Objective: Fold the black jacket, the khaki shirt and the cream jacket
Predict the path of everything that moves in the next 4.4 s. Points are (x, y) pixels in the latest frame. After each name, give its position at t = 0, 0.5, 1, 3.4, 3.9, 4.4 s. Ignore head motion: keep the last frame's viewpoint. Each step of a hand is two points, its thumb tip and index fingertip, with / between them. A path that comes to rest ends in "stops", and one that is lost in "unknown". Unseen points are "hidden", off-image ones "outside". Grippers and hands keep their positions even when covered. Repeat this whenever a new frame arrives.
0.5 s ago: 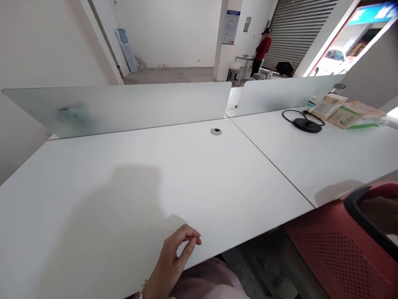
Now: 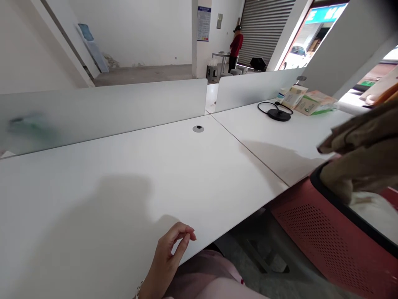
khaki button-up shirt: (270, 145) (215, 112) (192, 184) hidden (107, 196) (105, 204)
left hand: (188, 232)/(193, 236) (168, 201)/(166, 189) (131, 189)/(122, 178) unknown

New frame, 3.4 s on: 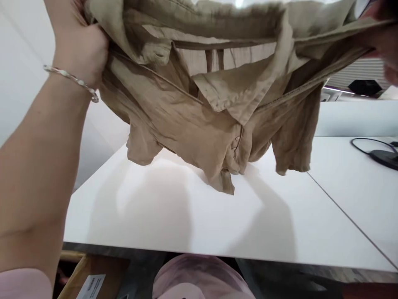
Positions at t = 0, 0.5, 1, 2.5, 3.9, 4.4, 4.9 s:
khaki button-up shirt: hidden (193, 172) (187, 177) (229, 193) (229, 206) (227, 203) (226, 200)

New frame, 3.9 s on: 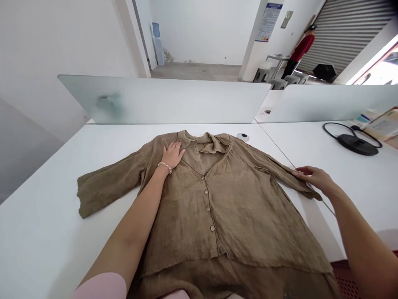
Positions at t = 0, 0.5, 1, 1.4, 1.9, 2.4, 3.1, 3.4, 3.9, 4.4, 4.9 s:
khaki button-up shirt: (215, 208) (213, 208) (211, 206) (211, 205) (211, 208) (210, 208) (209, 207) (209, 206) (210, 204) (208, 201) (207, 198)
left hand: (183, 149)/(181, 143) (183, 149)/(181, 142) (189, 147)/(191, 142) (225, 140)/(222, 143) (220, 145)/(223, 134) (223, 132)/(223, 125) (212, 141)/(211, 132) (207, 130)/(210, 129) (212, 139)/(214, 136) (210, 137)/(209, 132) (193, 125)/(196, 123)
right hand: (290, 173)/(296, 174) (313, 140)/(311, 145) (286, 117)/(283, 118) (270, 111)/(269, 114) unknown

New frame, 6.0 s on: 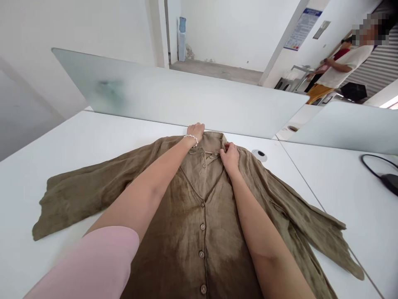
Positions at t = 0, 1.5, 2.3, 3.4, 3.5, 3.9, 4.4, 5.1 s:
left hand: (201, 131)/(202, 129) (189, 137)/(194, 139) (203, 148)/(202, 146) (200, 139)/(200, 140) (200, 139)/(200, 140) (202, 141)/(201, 141) (202, 143)/(202, 143) (208, 151)/(210, 149)
right hand: (223, 150)/(224, 145) (225, 149)/(226, 141) (225, 144)/(223, 144) (214, 150)/(215, 152) (214, 152)/(215, 152) (211, 149)/(213, 148) (212, 150)/(212, 150) (219, 145)/(217, 146)

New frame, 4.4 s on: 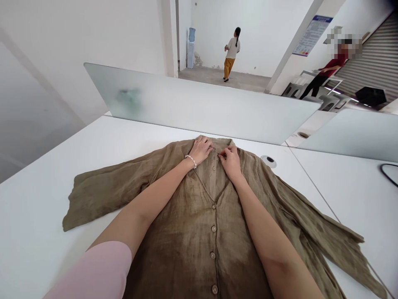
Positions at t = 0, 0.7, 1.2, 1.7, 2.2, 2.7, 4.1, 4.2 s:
left hand: (211, 148)/(211, 147) (217, 155)/(218, 154) (213, 153)/(216, 154) (212, 153)/(216, 154) (213, 153)/(216, 154) (211, 152)/(214, 152) (231, 172)/(231, 172) (233, 172)/(233, 173)
right hand: (220, 155)/(220, 155) (227, 150)/(225, 151) (238, 157)/(239, 158) (237, 161)/(238, 163) (236, 160)/(236, 156) (228, 163)/(230, 157) (231, 161)/(232, 157) (231, 160)/(233, 156)

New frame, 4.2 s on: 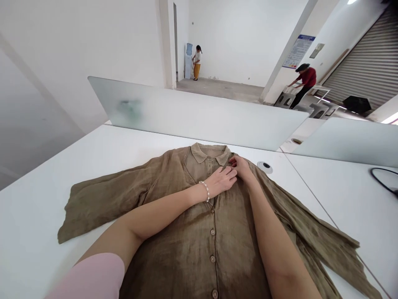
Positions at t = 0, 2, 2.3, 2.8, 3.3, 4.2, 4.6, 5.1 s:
khaki button-up shirt: (211, 228) (213, 233) (212, 232) (214, 233) (214, 232) (201, 245) (203, 251) (203, 258)
left hand: (231, 179)/(231, 180) (231, 170)/(231, 172) (231, 165)/(225, 176) (232, 188)/(225, 181) (222, 188)/(223, 173) unknown
right hand: (228, 167)/(230, 163) (289, 163)/(291, 172) (238, 174)/(236, 175) (270, 181)/(265, 180) (240, 183)/(239, 175) (202, 204)/(198, 185) (192, 210)/(188, 193) (224, 164)/(205, 169)

